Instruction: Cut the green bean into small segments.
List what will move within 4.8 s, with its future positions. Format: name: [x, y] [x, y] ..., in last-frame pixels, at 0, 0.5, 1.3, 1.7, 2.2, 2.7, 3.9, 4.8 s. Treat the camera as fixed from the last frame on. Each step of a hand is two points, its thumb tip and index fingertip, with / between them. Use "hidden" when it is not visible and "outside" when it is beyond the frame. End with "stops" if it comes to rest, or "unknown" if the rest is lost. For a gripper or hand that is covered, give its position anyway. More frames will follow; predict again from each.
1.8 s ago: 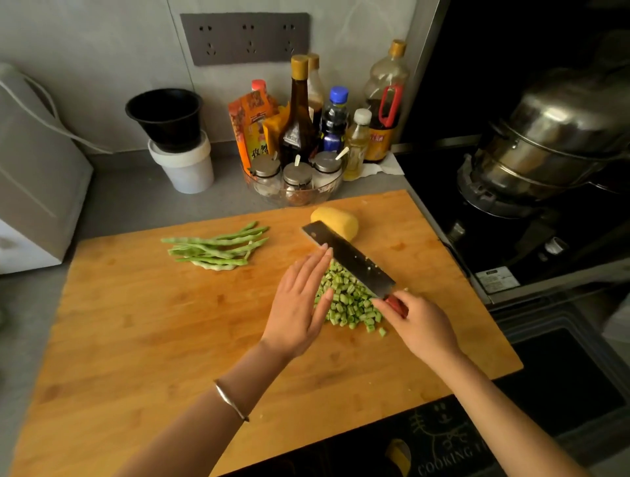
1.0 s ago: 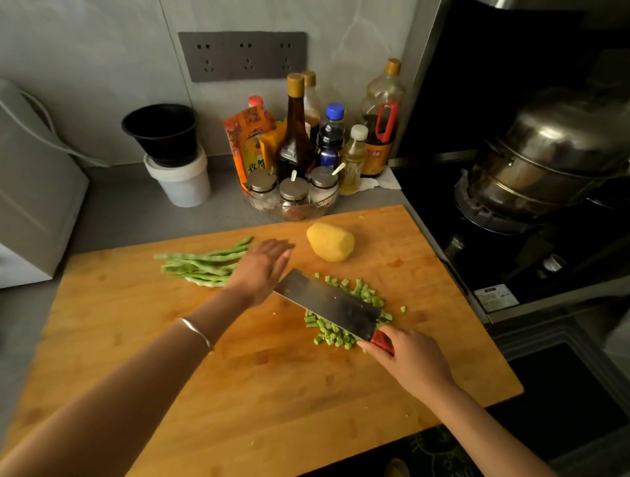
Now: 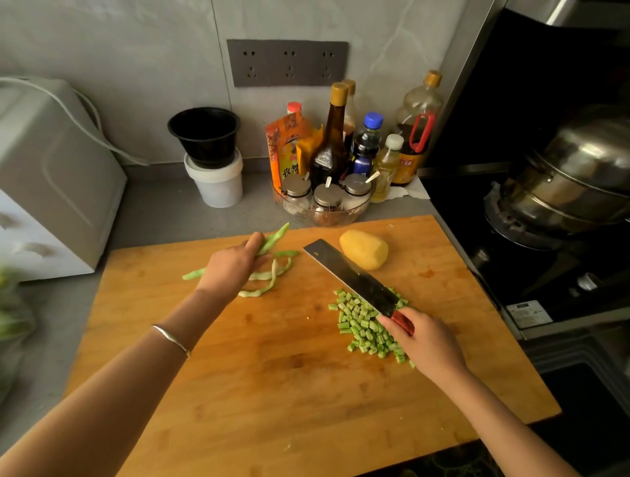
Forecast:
cleaver with red handle: [356, 279] [350, 286] [335, 312] [337, 312] [327, 320] [324, 326] [335, 327] [328, 327]
bunch of green beans: [239, 255] [269, 352] [263, 355] [263, 350] [263, 348] [257, 351] [279, 348] [278, 351]
left hand: [270, 251]/[259, 241] [314, 361]/[304, 335] [285, 340]/[281, 331] [314, 356]/[302, 329] [304, 363]/[298, 345] [309, 350]/[294, 312] [321, 351]/[317, 318] [315, 350]/[310, 327]
right hand: [379, 318]/[399, 336] [374, 330]/[389, 358] [355, 355]/[359, 385] [357, 355]/[361, 384] [343, 351]/[348, 386] [341, 357]/[344, 394] [352, 360]/[358, 395] [346, 357]/[354, 399]

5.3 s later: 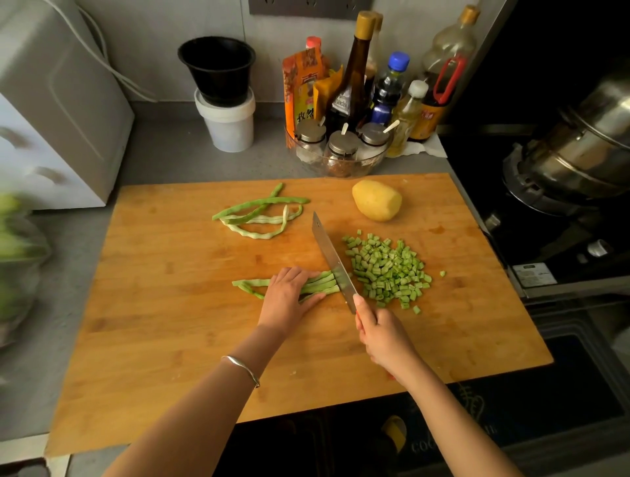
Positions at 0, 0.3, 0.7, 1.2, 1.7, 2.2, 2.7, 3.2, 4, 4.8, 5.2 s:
cleaver with red handle: [336, 267] [327, 249] [349, 258] [336, 276] [350, 264] [327, 274] [336, 269] [321, 277] [371, 265] [344, 266] [338, 248]
bunch of green beans: [288, 286] [288, 286] [287, 284] [286, 285] [284, 286] [282, 288] [281, 288] [279, 288] [303, 280] stops
left hand: [323, 293]/[317, 273] [323, 293]/[316, 275] [326, 292]/[314, 273] [319, 295]/[312, 275] [320, 295]/[312, 273] [311, 297]/[305, 279] [312, 295]/[306, 276] [307, 298]/[300, 280] [331, 289]/[323, 273] [324, 287]/[320, 273] [323, 285]/[320, 272]
right hand: [355, 292]/[360, 330] [341, 280]/[343, 315] [365, 287]/[364, 325] [356, 307]/[357, 344] [365, 294]/[361, 331] [345, 303]/[347, 341] [354, 299]/[352, 338] [340, 306]/[340, 345] [389, 291]/[384, 325] [360, 296]/[363, 335] [353, 271]/[351, 308]

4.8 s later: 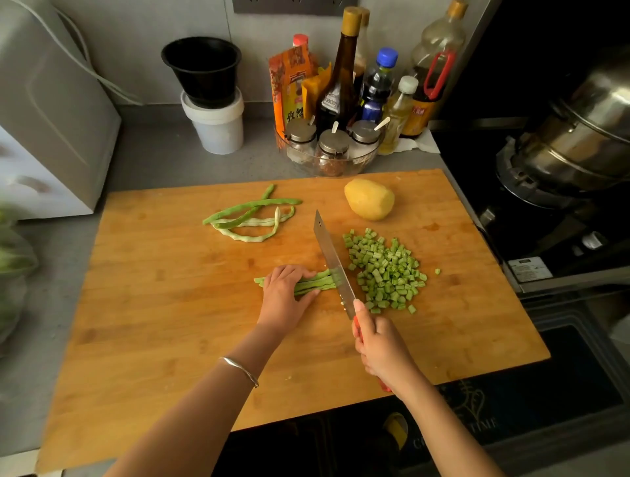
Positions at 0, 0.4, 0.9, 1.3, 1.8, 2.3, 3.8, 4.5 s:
cleaver with red handle: [337, 268] [331, 250] [329, 258] [321, 247] [327, 257] [315, 250] [349, 249] [323, 255]
bunch of green beans: [297, 282] [296, 281] [295, 282] [293, 281] [298, 284] [297, 284] [309, 279] [310, 280]
left hand: [318, 289]/[314, 275] [317, 287]/[313, 274] [310, 290]/[313, 276] [308, 289]/[312, 279] [305, 294]/[305, 279] [303, 291]/[305, 283] [317, 287]/[317, 276] [312, 287]/[313, 279]
right hand: [354, 298]/[358, 338] [347, 273]/[345, 311] [348, 289]/[348, 328] [338, 273]/[336, 312] [346, 290]/[344, 328] [333, 274]/[330, 313] [366, 280]/[363, 317] [339, 281]/[338, 321]

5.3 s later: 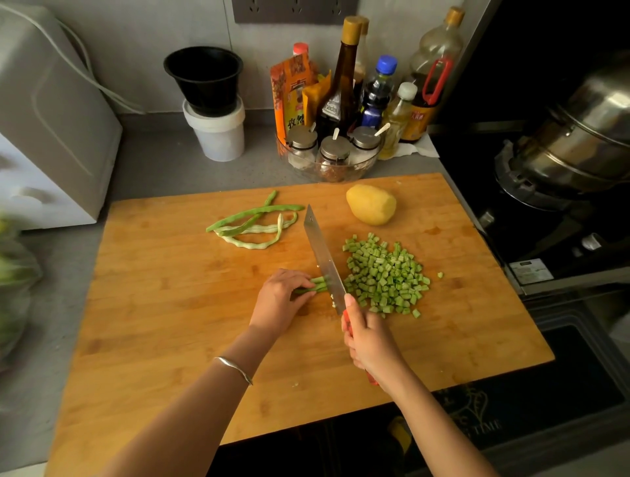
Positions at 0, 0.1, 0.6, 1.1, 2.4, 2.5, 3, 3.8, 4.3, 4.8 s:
left hand: [313, 294]/[313, 285] [313, 294]/[313, 287] [314, 294]/[312, 285] [307, 297]/[307, 286] [309, 296]/[310, 285] [308, 294]/[311, 288] [309, 293]/[311, 287] [301, 294]/[300, 282] [310, 289]/[308, 277] [307, 293]/[304, 282]
right hand: [345, 294]/[344, 333] [343, 295]/[344, 332] [350, 283]/[347, 321] [337, 297]/[339, 335] [345, 296]/[346, 335] [343, 297]/[344, 336] [340, 287]/[340, 326] [329, 293]/[331, 334] [355, 294]/[354, 331] [339, 296]/[342, 334]

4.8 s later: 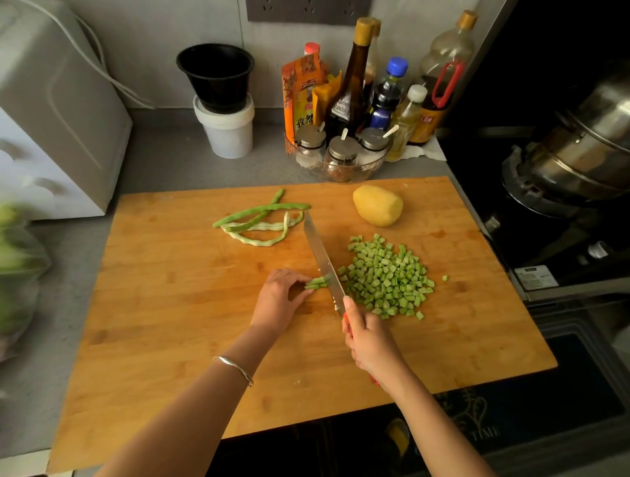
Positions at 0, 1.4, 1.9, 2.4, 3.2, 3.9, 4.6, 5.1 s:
cleaver with red handle: [325, 266] [311, 267] [321, 264] [315, 263] [389, 244] [339, 241] [333, 235] [330, 238]
bunch of green and pale beans: [261, 220] [261, 220] [261, 220] [261, 220] [261, 220] [261, 231] [259, 257] [251, 267]
left hand: [311, 292]/[309, 280] [309, 292]/[305, 279] [313, 288]/[311, 276] [310, 288]/[309, 279] [353, 268]/[345, 251] [283, 236]/[268, 218] [260, 252]/[259, 234] [281, 275]/[279, 246]
right hand: [344, 296]/[345, 334] [331, 296]/[333, 334] [341, 294]/[342, 331] [333, 289]/[335, 329] [413, 276]/[403, 311] [363, 276]/[372, 299] [361, 277]/[365, 299] [357, 279]/[363, 306]

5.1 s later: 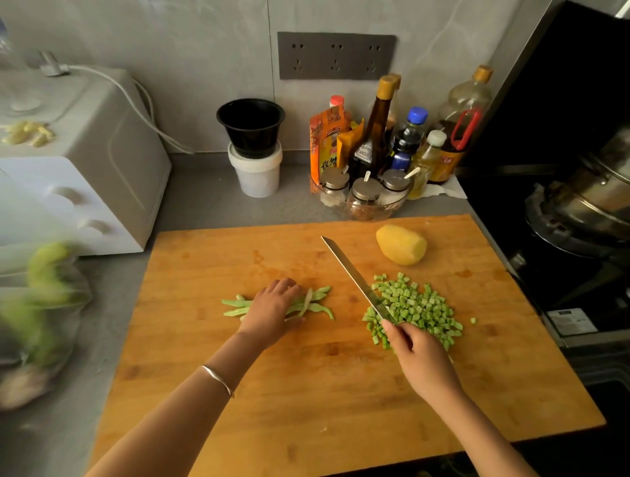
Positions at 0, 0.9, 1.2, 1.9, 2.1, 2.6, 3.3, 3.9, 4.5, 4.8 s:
cleaver with red handle: [357, 279] [362, 273] [357, 276] [351, 307] [364, 310] stops
bunch of green and pale beans: [278, 305] [281, 302] [280, 303] [282, 318] [305, 323] [298, 329] [303, 334] stops
left hand: [306, 314]/[304, 284] [306, 315]/[308, 308] [304, 304]/[305, 288] [312, 319]/[305, 294] [334, 321]/[324, 289] [335, 328]/[335, 303] [334, 339]/[333, 335] [339, 335]/[340, 313] [342, 332]/[342, 318] [340, 341]/[343, 323]
right hand: [385, 323]/[391, 350] [389, 317]/[399, 349] [386, 320]/[396, 351] [370, 340]/[367, 377] [379, 341]/[376, 380] [376, 341]/[372, 379] [370, 345]/[366, 383] [372, 344]/[369, 382] [377, 341]/[374, 376] [380, 341]/[376, 375]

